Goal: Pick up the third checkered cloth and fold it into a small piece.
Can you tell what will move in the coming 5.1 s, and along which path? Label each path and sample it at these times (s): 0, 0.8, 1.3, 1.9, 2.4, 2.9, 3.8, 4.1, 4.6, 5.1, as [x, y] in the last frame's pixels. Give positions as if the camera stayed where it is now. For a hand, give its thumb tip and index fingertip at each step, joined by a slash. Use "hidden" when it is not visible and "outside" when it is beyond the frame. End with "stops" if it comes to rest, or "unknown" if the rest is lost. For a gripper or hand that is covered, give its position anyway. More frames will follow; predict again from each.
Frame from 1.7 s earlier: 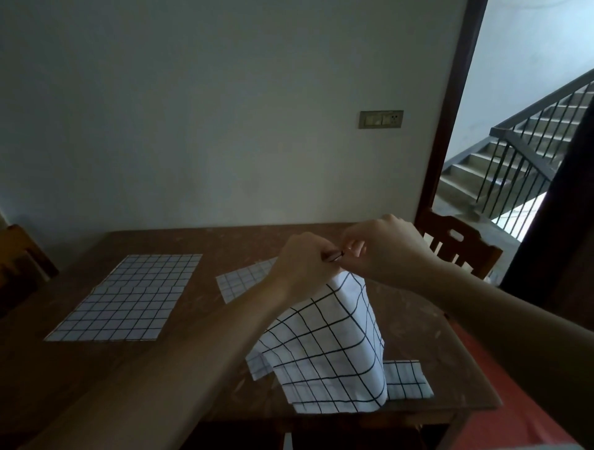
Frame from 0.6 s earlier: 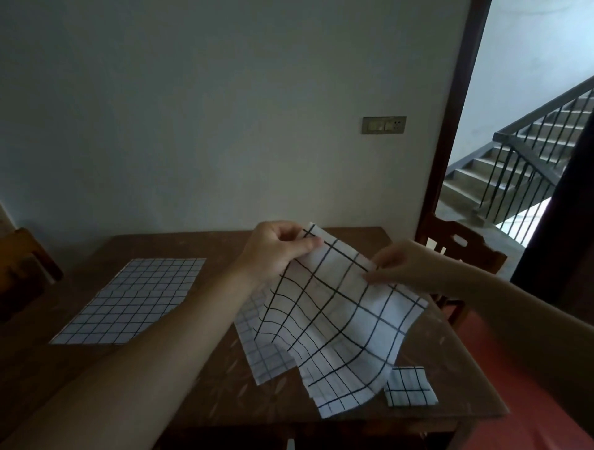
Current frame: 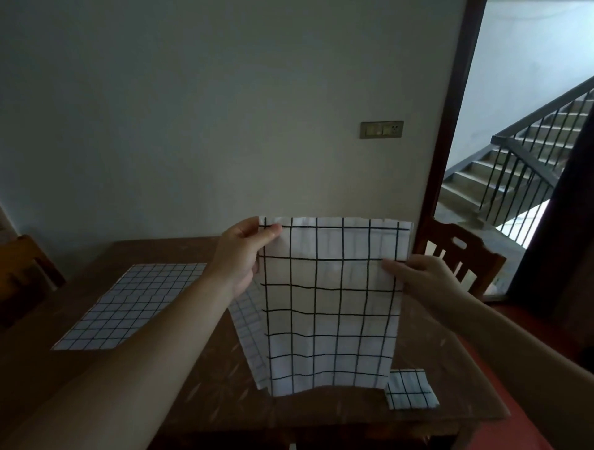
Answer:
white cloth with black grid: [331, 302] [375, 297] [359, 304] [348, 329] [349, 301] [351, 339] [320, 341] [327, 336] [329, 306] [327, 303]
left hand: [280, 229]/[282, 225] [307, 264]/[311, 261] [312, 278]/[318, 284] [295, 290]/[288, 285] [292, 260]/[288, 255] [347, 269]/[346, 262] [329, 289]/[328, 285] [316, 291]/[313, 286] [308, 258]/[310, 252] [296, 244]/[301, 241]
right hand: [382, 263]/[381, 275] [413, 205]/[400, 236] [420, 247]/[407, 257] [401, 288]/[391, 291] [408, 286]/[419, 265] [344, 268]/[338, 271] [359, 280]/[359, 276] [374, 287]/[377, 280] [377, 267]/[385, 280] [384, 265]/[383, 276]

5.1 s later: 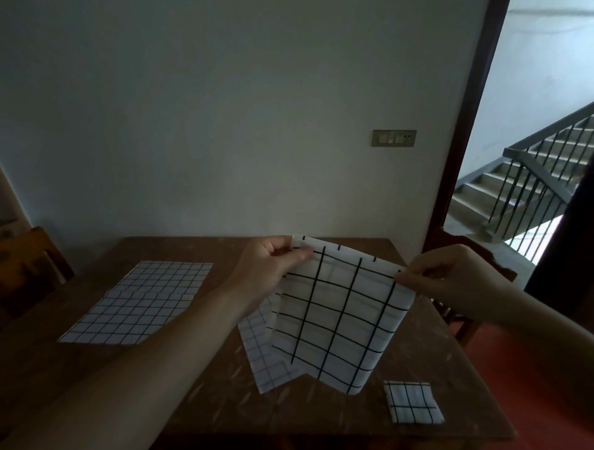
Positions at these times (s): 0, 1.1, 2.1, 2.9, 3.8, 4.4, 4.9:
white cloth with black grid: [339, 311] [345, 331] [340, 304] [359, 308] [377, 282] [366, 276] [370, 323]
left hand: [310, 250]/[315, 247] [353, 276]/[349, 266] [335, 225]/[322, 242] [319, 281]/[327, 276] [338, 276]/[338, 283] [324, 278]/[324, 276] [342, 271]/[345, 279]
right hand: [400, 276]/[397, 287] [379, 264]/[374, 273] [385, 289]/[392, 308] [403, 290]/[388, 284] [437, 266]/[414, 277] [425, 277]/[418, 266] [387, 268]/[381, 276]

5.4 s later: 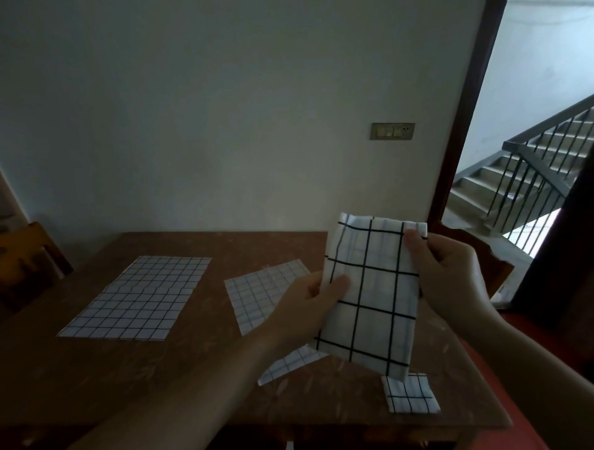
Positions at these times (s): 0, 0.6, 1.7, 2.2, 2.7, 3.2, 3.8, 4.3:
white cloth with black grid: [373, 292] [355, 268] [359, 299] [359, 289] [378, 336] [359, 301] [348, 314] [325, 308]
left hand: [345, 275]/[358, 284] [328, 260]/[335, 279] [316, 255]/[352, 293] [341, 283]/[338, 296] [360, 304]/[363, 320] [330, 273]/[325, 300] [324, 292]/[325, 292] [306, 322]/[309, 319]
right hand: [408, 229]/[411, 267] [372, 315]/[364, 325] [401, 278]/[392, 297] [408, 277]/[378, 271] [355, 273]/[361, 293] [385, 286]/[374, 301] [375, 318]/[370, 324] [343, 301]/[335, 304]

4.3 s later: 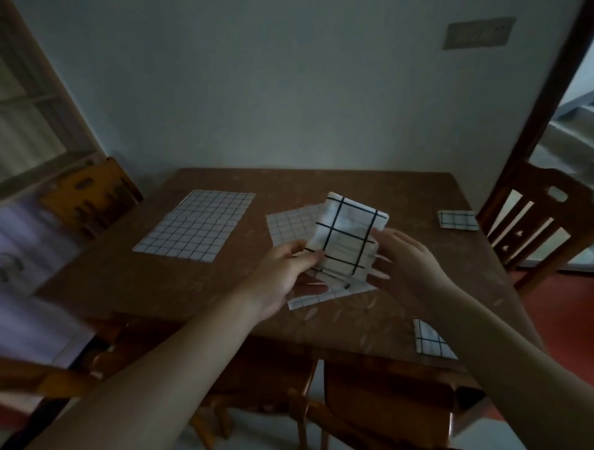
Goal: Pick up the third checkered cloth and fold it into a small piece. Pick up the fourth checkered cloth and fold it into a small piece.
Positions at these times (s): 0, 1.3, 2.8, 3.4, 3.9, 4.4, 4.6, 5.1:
white cloth with black grid: [345, 239] [260, 309] stops
white cloth with faint gray grid: [297, 230] [297, 230] [313, 237] [300, 234] [282, 198] [244, 215] [246, 225] [332, 265]
left hand: [322, 252]/[328, 249] [242, 308]/[238, 311] [302, 264]/[308, 261] [294, 237]/[302, 230] [284, 204]/[284, 202] [241, 188]/[228, 187] [231, 174]/[215, 177] [284, 169]/[291, 177]
right hand: [367, 234]/[358, 236] [277, 309]/[278, 307] [315, 278]/[330, 264] [324, 236]/[322, 234] [298, 204]/[304, 199] [280, 180]/[281, 182] [296, 164]/[301, 165] [406, 187]/[403, 186]

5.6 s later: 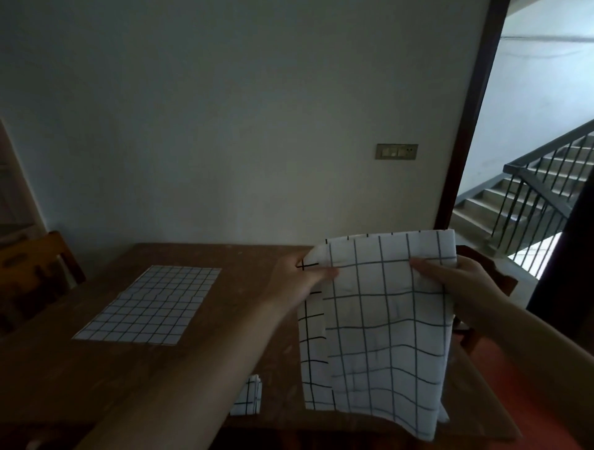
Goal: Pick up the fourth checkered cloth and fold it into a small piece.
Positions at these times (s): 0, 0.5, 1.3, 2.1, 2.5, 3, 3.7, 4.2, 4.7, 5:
white cloth with faint gray grid: [381, 325] [372, 321] [370, 330] [382, 347] [368, 354] [361, 329] [355, 328] [377, 352] [368, 324] [370, 320]
left hand: [339, 269]/[335, 261] [331, 252]/[332, 241] [310, 231]/[323, 247] [347, 212]/[342, 217] [386, 216]/[381, 222] [313, 194]/[313, 204] [326, 201]/[328, 210] [355, 215]/[361, 218] [308, 229]/[306, 225] [321, 231]/[321, 225]
right hand: [415, 264]/[412, 261] [436, 275]/[426, 273] [444, 283]/[431, 270] [411, 245]/[416, 257] [378, 242]/[386, 253] [405, 268]/[418, 297] [378, 255]/[397, 286] [377, 241]/[376, 252] [440, 238]/[433, 234] [451, 234]/[438, 236]

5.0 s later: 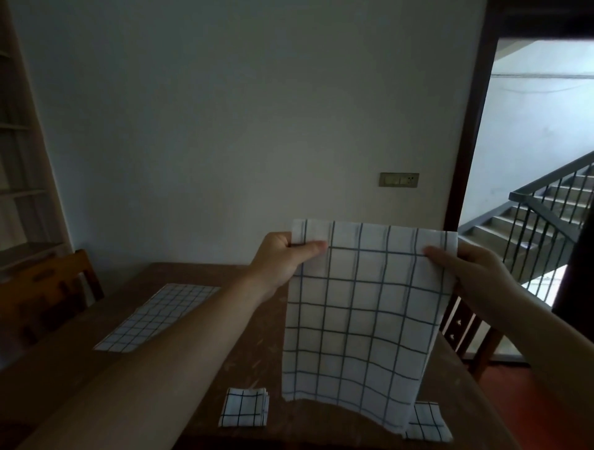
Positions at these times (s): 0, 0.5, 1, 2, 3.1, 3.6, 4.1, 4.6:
white cloth with faint gray grid: [364, 320] [360, 315] [362, 323] [367, 317] [361, 339] [358, 325] [375, 317] [369, 307]
left hand: [324, 245]/[323, 240] [320, 238]/[324, 240] [327, 233]/[326, 229] [325, 239]/[328, 246] [318, 278]/[322, 286] [316, 272]/[319, 276] [327, 280]/[327, 274] [322, 270]/[308, 268]
right hand: [429, 248]/[420, 250] [434, 252]/[431, 247] [445, 246]/[432, 256] [436, 261]/[435, 289] [425, 306]/[441, 265] [432, 280]/[441, 263] [442, 277]/[442, 259] [440, 258]/[437, 259]

